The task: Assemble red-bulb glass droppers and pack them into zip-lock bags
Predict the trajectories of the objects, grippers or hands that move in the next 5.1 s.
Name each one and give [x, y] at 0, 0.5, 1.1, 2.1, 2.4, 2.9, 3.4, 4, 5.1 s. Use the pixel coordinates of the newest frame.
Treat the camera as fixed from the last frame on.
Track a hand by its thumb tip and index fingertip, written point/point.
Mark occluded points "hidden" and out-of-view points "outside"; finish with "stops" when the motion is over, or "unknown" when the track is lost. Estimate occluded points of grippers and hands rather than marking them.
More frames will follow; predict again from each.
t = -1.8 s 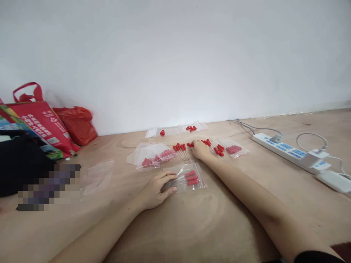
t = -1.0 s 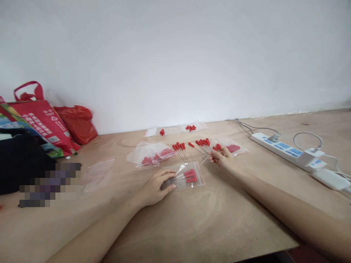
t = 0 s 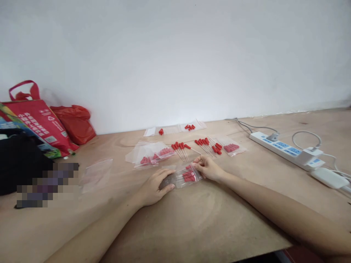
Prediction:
clear zip-lock bag: [183, 175] [183, 176] [183, 175] [183, 175] [183, 174] [184, 176] [173, 197] [143, 146] [149, 154]
red-bulb glass dropper: [192, 150] [195, 147] hidden [194, 167] [186, 171] hidden hidden hidden hidden
left hand: [173, 185]/[177, 173] [173, 187]/[179, 179] [173, 188]/[182, 177] [173, 187]/[181, 175] [173, 187]/[180, 175] [177, 180]/[179, 170] [187, 185]/[185, 177] [146, 144]/[145, 142] unknown
right hand: [190, 165]/[194, 165] [197, 149]/[196, 147] unknown

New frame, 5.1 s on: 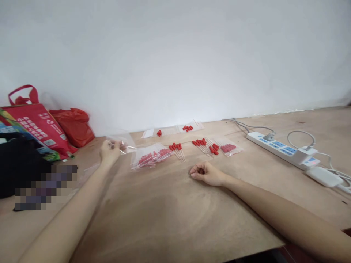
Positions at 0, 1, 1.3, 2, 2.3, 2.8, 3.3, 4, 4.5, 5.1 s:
clear zip-lock bag: hidden [174, 185] [178, 184] [178, 182] [178, 181] [176, 180] [182, 180] stops
red-bulb glass dropper: [179, 152] [180, 149] [186, 152] [204, 161] [196, 165] [185, 177] [185, 181] stops
red-bulb glass dropper: [182, 151] [182, 151] [182, 151] [182, 151] [182, 151] [182, 151] [182, 151] [182, 150] [193, 148] [201, 164]
right hand: [190, 177]/[191, 177] [178, 154]/[179, 151] unknown

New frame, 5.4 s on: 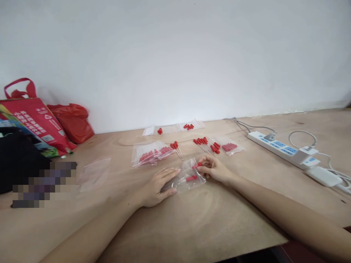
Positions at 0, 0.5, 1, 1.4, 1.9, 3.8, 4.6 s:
red-bulb glass dropper: [190, 169] [187, 175] [187, 175] [187, 175] [187, 175] hidden hidden
red-bulb glass dropper: [179, 148] [179, 148] [182, 145] [198, 148] [209, 154] [184, 176] hidden
red-bulb glass dropper: [177, 150] [177, 150] [182, 147] [196, 147] [199, 150] hidden [190, 172]
red-bulb glass dropper: [175, 150] [175, 150] [181, 147] [193, 147] stops
right hand: [196, 168]/[200, 164] [193, 154]/[194, 157] [184, 152]/[184, 151] [198, 152]/[200, 150] [205, 157]/[215, 141] unknown

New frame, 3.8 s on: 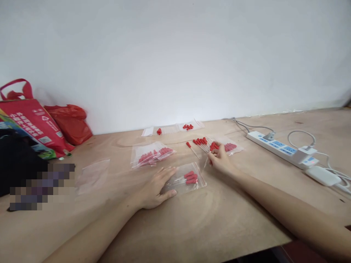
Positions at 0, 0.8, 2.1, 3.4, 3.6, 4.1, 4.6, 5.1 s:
clear zip-lock bag: [185, 178] [185, 179] [185, 177] [186, 178] [186, 178] [184, 179] [196, 164] [177, 148]
red-bulb glass dropper: [192, 150] [192, 150] [192, 148] [207, 165] [201, 172] [187, 180] hidden hidden

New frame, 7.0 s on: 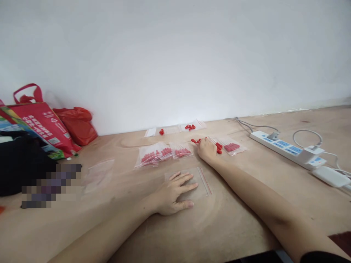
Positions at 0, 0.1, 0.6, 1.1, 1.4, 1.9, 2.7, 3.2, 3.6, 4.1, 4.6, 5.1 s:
clear zip-lock bag: [188, 184] [187, 184] [188, 183] [188, 183] [186, 182] [186, 178] [192, 173] [192, 174] [192, 175] [192, 175] [191, 174] [189, 173]
red-bulb glass dropper: [197, 145] [196, 144] [213, 161] [213, 162] [209, 162] [202, 173] [201, 176] [198, 179] stops
red-bulb glass dropper: hidden hidden hidden hidden hidden hidden [216, 148] [216, 148] [216, 148] [226, 139] [216, 155] [195, 174]
left hand: [193, 207]/[200, 186] [192, 207]/[198, 184] [192, 205]/[195, 179] [192, 205]/[195, 179] [192, 206]/[197, 180] [192, 205]/[199, 180] [181, 186]/[186, 174] [182, 188]/[186, 179] [181, 187]/[185, 181] [180, 186]/[184, 176] [180, 186]/[184, 175] [180, 185]/[183, 172]
right hand: [199, 144]/[200, 143] [198, 146]/[198, 145] [211, 157]/[216, 146] [210, 156]/[216, 147] [209, 158]/[212, 153] [204, 173]/[208, 170] [205, 176]/[206, 175] [208, 179]/[208, 179] [217, 152]/[221, 153] [232, 136]/[233, 136] [221, 147]/[223, 149] [203, 170]/[204, 169]

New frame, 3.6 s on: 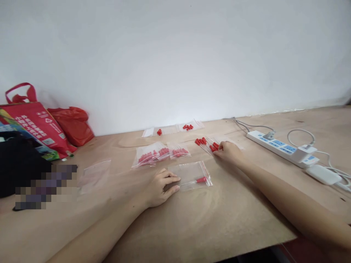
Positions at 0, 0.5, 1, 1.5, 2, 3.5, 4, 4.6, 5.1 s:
red-bulb glass dropper: [214, 148] [223, 139] [213, 155] [193, 173] [189, 172] [189, 172] [189, 172] [189, 172] hidden
red-bulb glass dropper: hidden [210, 146] [210, 146] [210, 146] [211, 146] [209, 158] [205, 157] [207, 156] [190, 168]
left hand: [178, 187]/[182, 181] [178, 186]/[182, 176] [178, 186]/[181, 175] [178, 185]/[181, 172] [177, 186]/[181, 173] [178, 186]/[181, 175] unknown
right hand: [215, 152]/[218, 153] [229, 136]/[231, 136] [218, 147]/[220, 149] [201, 169]/[201, 169] [214, 150]/[216, 151] [217, 146]/[219, 149] [213, 148]/[216, 151] [215, 148]/[217, 151] [197, 165]/[199, 165]

